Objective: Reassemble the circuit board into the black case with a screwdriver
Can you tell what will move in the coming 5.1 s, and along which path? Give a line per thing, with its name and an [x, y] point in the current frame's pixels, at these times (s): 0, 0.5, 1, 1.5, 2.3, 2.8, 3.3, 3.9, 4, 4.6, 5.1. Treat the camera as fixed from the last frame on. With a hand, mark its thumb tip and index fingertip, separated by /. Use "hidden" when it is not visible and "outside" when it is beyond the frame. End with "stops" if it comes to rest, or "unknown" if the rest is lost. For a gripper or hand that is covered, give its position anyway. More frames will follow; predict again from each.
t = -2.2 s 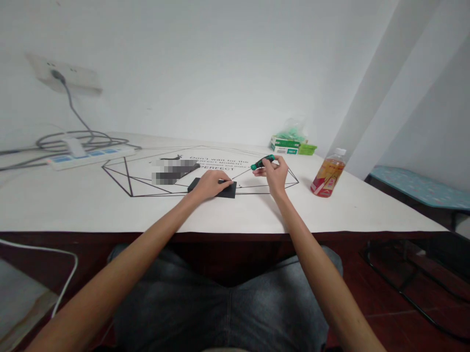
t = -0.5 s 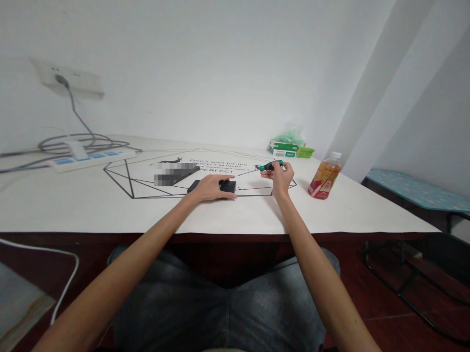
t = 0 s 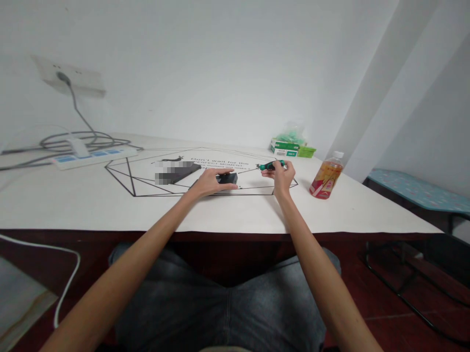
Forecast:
green and black screwdriver: [262, 166] [261, 168] [262, 170] [258, 184] stops
black case with circuit board: [217, 181] [217, 181] [216, 184] [209, 190] stops
left hand: [236, 187]/[234, 172] [236, 187]/[235, 173] [237, 190]/[235, 176] [234, 200]/[233, 186] stops
right hand: [272, 159]/[279, 164] [271, 160]/[278, 163] [270, 161]/[274, 166] [263, 174]/[270, 182] [260, 181]/[271, 191] [262, 180]/[268, 189] [258, 181]/[268, 184] [260, 179]/[272, 190] [262, 178]/[270, 190] [259, 183]/[268, 188] [261, 180]/[271, 191]

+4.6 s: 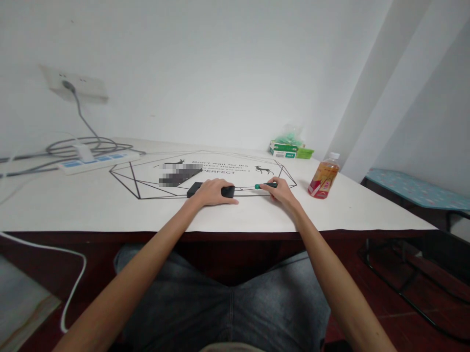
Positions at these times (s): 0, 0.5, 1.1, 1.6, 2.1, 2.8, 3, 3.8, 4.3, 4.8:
left hand: [239, 203]/[235, 188] [238, 203]/[234, 188] [238, 203]/[234, 187] [238, 202]/[234, 188] [238, 202]/[234, 188] [238, 200]/[234, 187] [240, 193]/[236, 187] [235, 188]/[237, 191] [235, 189]/[237, 193] [239, 185]/[240, 188]
right hand: [259, 184]/[268, 189] [261, 181]/[271, 192] [258, 185]/[267, 186] [258, 186]/[266, 187] [271, 180]/[276, 190] [270, 181]/[278, 190] [268, 178]/[274, 189] [265, 179]/[270, 190] [264, 179]/[272, 190] [269, 174]/[275, 186]

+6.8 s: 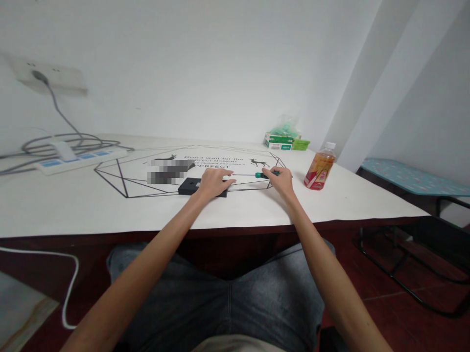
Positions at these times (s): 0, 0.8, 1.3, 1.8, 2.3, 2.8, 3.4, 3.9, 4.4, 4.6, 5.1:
green and black screwdriver: [258, 175] [255, 180] [254, 180] [251, 185] stops
left hand: [234, 180]/[233, 175] [226, 189]/[228, 172] [227, 191]/[229, 175] [226, 196]/[226, 180] [227, 195]/[225, 182] [228, 194]/[222, 180] [228, 193]/[219, 180] stops
right hand: [262, 168]/[268, 180] [258, 171]/[266, 183] [257, 171]/[265, 182] [256, 181]/[262, 186] [255, 181]/[262, 189] [256, 179]/[264, 191] [254, 186]/[261, 185] [255, 187]/[261, 185] [254, 185]/[261, 185] [256, 180]/[265, 193] [255, 183]/[261, 189]

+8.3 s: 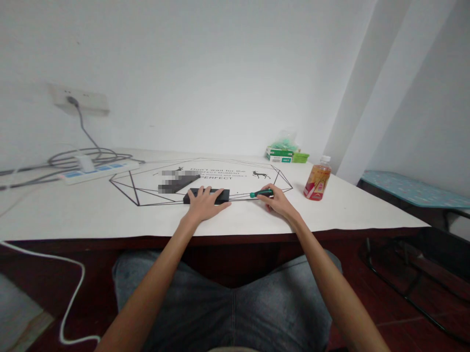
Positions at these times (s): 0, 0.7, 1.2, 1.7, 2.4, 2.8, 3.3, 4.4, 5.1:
green and black screwdriver: [253, 195] [263, 190] [264, 191] [263, 190] [261, 188] [260, 190] [259, 190] [262, 190] [258, 193]
black case with circuit board: [206, 196] [207, 195] [210, 193] [209, 195] [221, 196] [221, 195] [220, 194] [217, 196] [215, 197]
left hand: [230, 202]/[222, 190] [213, 202]/[214, 190] [221, 195]/[215, 188] [221, 186]/[206, 190] [229, 185]/[232, 185] [235, 192]/[235, 193] [234, 193]/[235, 195] [223, 185]/[219, 189] [222, 185]/[215, 191]
right hand: [257, 196]/[262, 195] [268, 186]/[275, 196] [269, 187]/[275, 196] [269, 186]/[275, 196] [268, 184]/[273, 194] [266, 185]/[271, 195] [265, 186]/[271, 196] [268, 186]/[275, 197] [264, 188]/[269, 198]

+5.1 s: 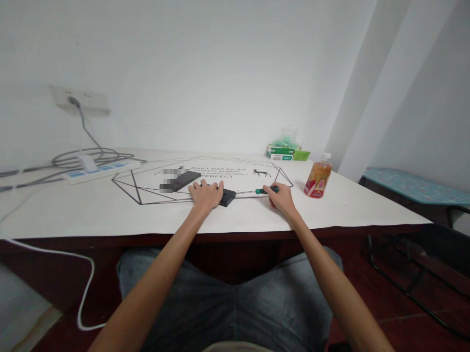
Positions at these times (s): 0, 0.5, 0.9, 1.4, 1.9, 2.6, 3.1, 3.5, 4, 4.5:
left hand: [222, 183]/[215, 189] [224, 182]/[215, 189] [223, 182]/[214, 188] [222, 182]/[208, 190] [228, 191]/[228, 194] [228, 191]/[228, 193] [227, 191]/[228, 193] [230, 192]/[229, 193] [237, 206]/[231, 192] [237, 206]/[231, 192]

